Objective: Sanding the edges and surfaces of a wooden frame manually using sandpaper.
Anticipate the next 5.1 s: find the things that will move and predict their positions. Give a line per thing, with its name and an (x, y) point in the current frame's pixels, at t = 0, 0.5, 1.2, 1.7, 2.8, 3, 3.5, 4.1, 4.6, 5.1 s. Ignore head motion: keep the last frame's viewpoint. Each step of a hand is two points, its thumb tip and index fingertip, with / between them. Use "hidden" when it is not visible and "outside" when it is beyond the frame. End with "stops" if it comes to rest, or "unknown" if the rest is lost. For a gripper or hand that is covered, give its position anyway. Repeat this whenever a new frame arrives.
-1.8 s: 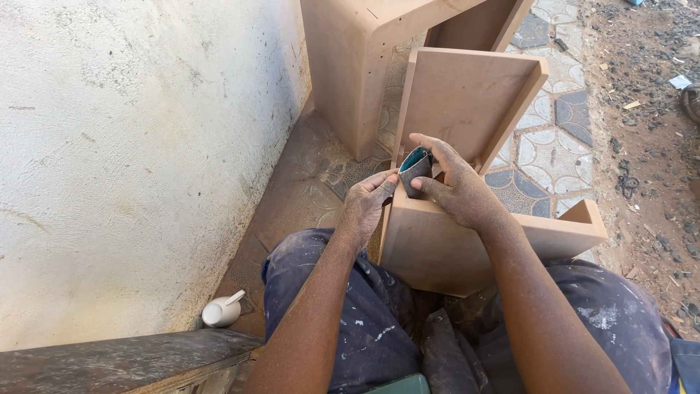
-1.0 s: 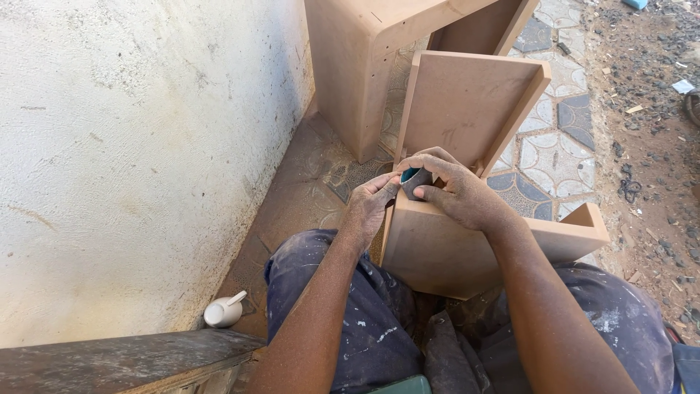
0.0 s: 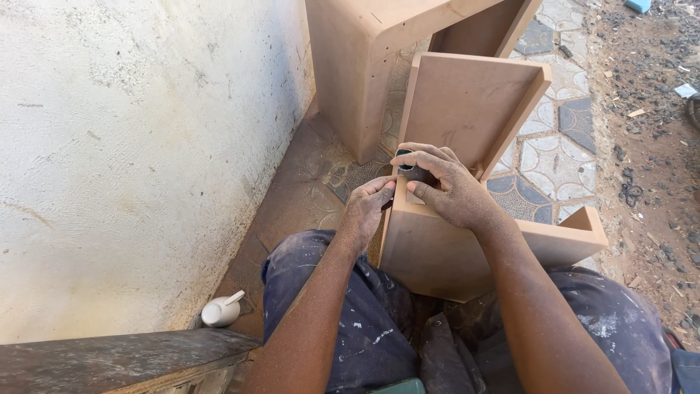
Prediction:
folded dark sandpaper: (411, 169) (415, 174) (413, 173) (410, 178) (428, 161) (432, 162) (433, 158) (461, 152) (439, 206) (485, 228)
left hand: (394, 185)/(404, 177) (393, 187)/(405, 181) (392, 187)/(403, 182) (395, 185)/(405, 188) (414, 207)/(411, 201) (411, 197)/(412, 194) (406, 188)/(404, 175) (398, 188)/(404, 178) (398, 176)/(403, 176) (402, 178)/(402, 176)
right hand: (409, 187)/(397, 164) (415, 191)/(406, 145) (407, 182)/(407, 144) (403, 188)/(402, 149) (422, 159)/(436, 145) (423, 159)/(437, 146) (431, 152)/(446, 145) (472, 144)/(491, 119) (440, 201)/(437, 169) (482, 218)/(475, 189)

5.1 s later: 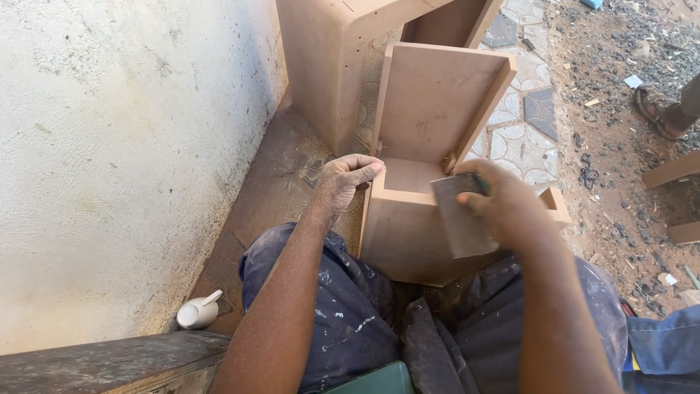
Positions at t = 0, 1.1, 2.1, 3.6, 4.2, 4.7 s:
folded dark sandpaper: (462, 214) (435, 216) (433, 205) (400, 165) (395, 155) (400, 161)
left hand: (380, 168)/(379, 165) (367, 156)/(375, 184) (373, 158)/(379, 166) (367, 160)/(370, 176) (369, 153)/(372, 167) (368, 151)/(372, 166)
right hand: (459, 205)/(451, 176) (431, 197)/(427, 178) (429, 190)/(430, 172) (397, 179)/(406, 160) (389, 164)/(395, 153) (392, 171)/(393, 159)

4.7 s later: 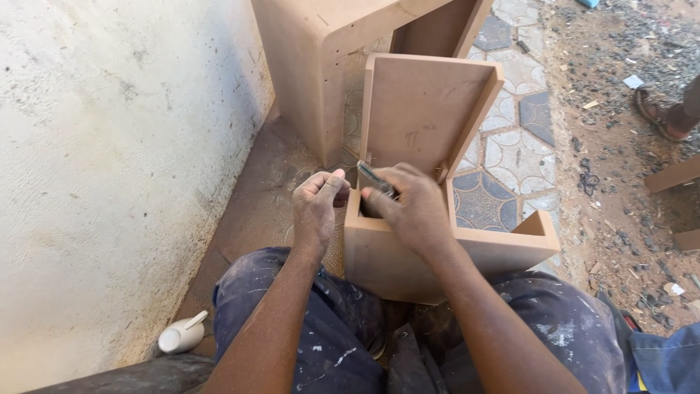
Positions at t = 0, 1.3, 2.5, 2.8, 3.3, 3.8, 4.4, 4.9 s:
folded dark sandpaper: (374, 185) (366, 197) (440, 261) (442, 258) (463, 249) (474, 251) (446, 270) (451, 278)
wooden frame with raised edges: (415, 194) (402, 199) (408, 211) (407, 214) (423, 204) (428, 196) (408, 202) (422, 229)
left hand: (342, 173)/(347, 188) (351, 179)/(357, 199) (366, 191)/(373, 207) (363, 186)/(368, 205) (385, 175)/(389, 199) (396, 183)/(395, 207) (412, 191)/(404, 216) (412, 224)/(405, 206)
right hand: (366, 197)/(367, 183) (366, 191)/(364, 171) (441, 230)/(451, 217) (445, 231)/(447, 229) (463, 224)/(465, 224) (482, 231)/(484, 225) (453, 241)/(458, 226) (449, 249)/(456, 232)

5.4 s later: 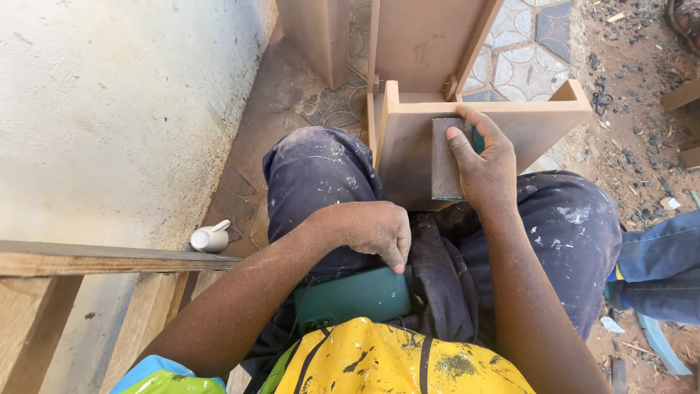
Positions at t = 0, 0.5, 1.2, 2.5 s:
folded dark sandpaper: (450, 159) (483, 154) (397, 139) (441, 117)
left hand: (403, 269)/(407, 267) (445, 97)/(441, 106) (431, 83)/(427, 105) (414, 63)/(421, 93)
right hand: (449, 130)/(458, 109) (465, 142)/(500, 119) (417, 150)/(399, 119) (479, 121)/(434, 118)

